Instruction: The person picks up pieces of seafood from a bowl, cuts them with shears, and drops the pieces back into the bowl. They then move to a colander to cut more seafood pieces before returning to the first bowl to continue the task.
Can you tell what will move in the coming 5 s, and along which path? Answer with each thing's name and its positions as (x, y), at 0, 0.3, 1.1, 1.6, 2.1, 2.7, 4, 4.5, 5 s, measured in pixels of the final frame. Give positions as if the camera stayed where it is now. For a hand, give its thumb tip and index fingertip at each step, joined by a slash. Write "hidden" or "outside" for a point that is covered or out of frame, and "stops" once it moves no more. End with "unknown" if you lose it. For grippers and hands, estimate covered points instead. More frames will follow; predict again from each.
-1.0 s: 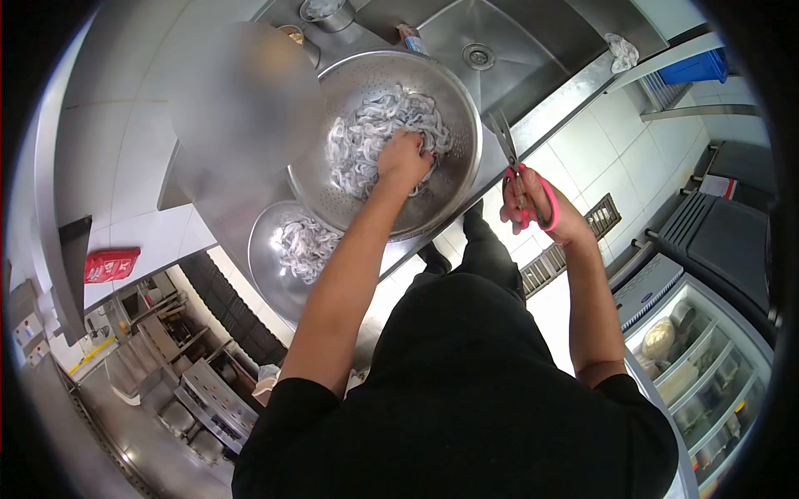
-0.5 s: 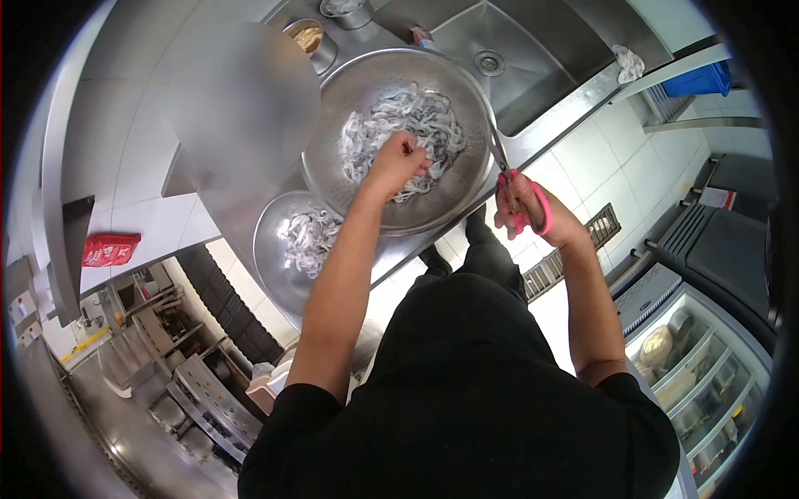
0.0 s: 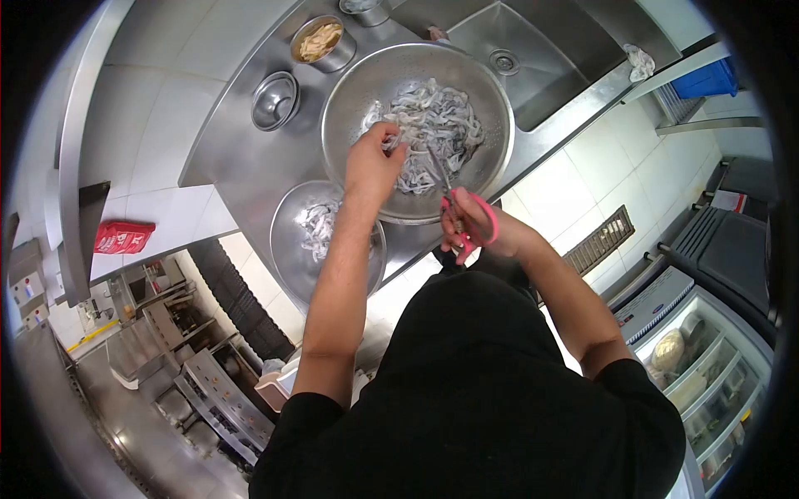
pink-handled kitchen shears: (451, 197) (410, 204) (397, 202) (391, 219) (377, 219) (382, 212) (352, 232) (344, 238) (358, 261)
pale raw octopus piece: (390, 142) (372, 149) (344, 168) (312, 172) (324, 183) (335, 192) (336, 225) (315, 232) (307, 234)
left hand: (406, 145)/(394, 130) (387, 149)/(376, 140) (337, 174)/(329, 150) (302, 182)/(295, 142) (308, 193)/(302, 153) (321, 190)/(320, 158) (339, 227)/(320, 180) (324, 243)/(291, 202) (312, 248)/(278, 202)
right hand: (461, 185)/(454, 231) (419, 192)/(411, 242) (402, 192)/(400, 234) (396, 215)/(401, 256) (387, 216)/(387, 257) (384, 222)/(395, 253) (349, 246)/(377, 268) (342, 234)/(370, 263) (353, 274)/(388, 286)

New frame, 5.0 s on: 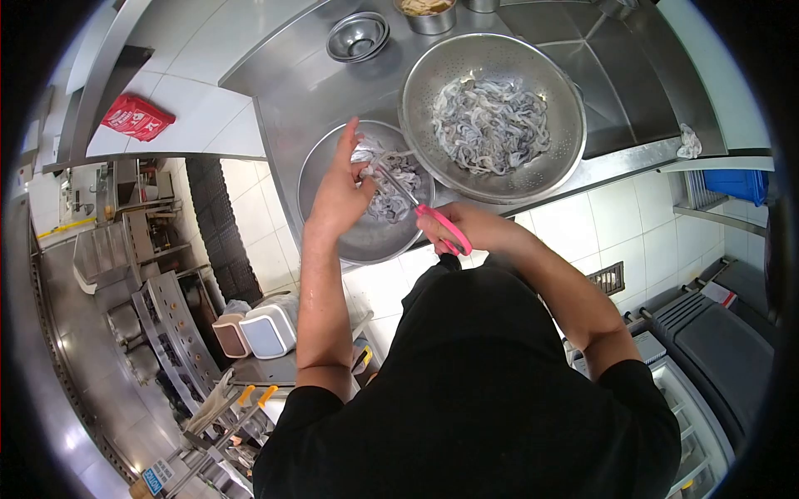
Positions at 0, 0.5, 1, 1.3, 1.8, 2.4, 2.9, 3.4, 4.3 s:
pink-handled kitchen shears: (419, 210) (421, 210) (424, 203) (422, 203) (421, 204) (416, 190) (419, 188) (415, 188) (411, 206)
pale raw octopus piece: (370, 165) (375, 169) (378, 167) (368, 171) (366, 161) (351, 144) (360, 158) (357, 167) (338, 166)
left hand: (368, 181)/(353, 121) (372, 187)/(370, 117) (390, 186)/(376, 134) (377, 186)/(364, 151) (373, 171)/(368, 155) (349, 148)/(348, 139) (354, 163)/(355, 153) (356, 173)/(358, 164) (344, 171)/(331, 157)
right hand: (415, 219)/(437, 247) (413, 232)/(436, 245) (420, 229)/(436, 239) (417, 227)/(432, 240) (415, 225)/(438, 243) (428, 183)/(423, 234) (427, 190)/(423, 232) (422, 191)/(431, 231) (405, 222)/(429, 244)

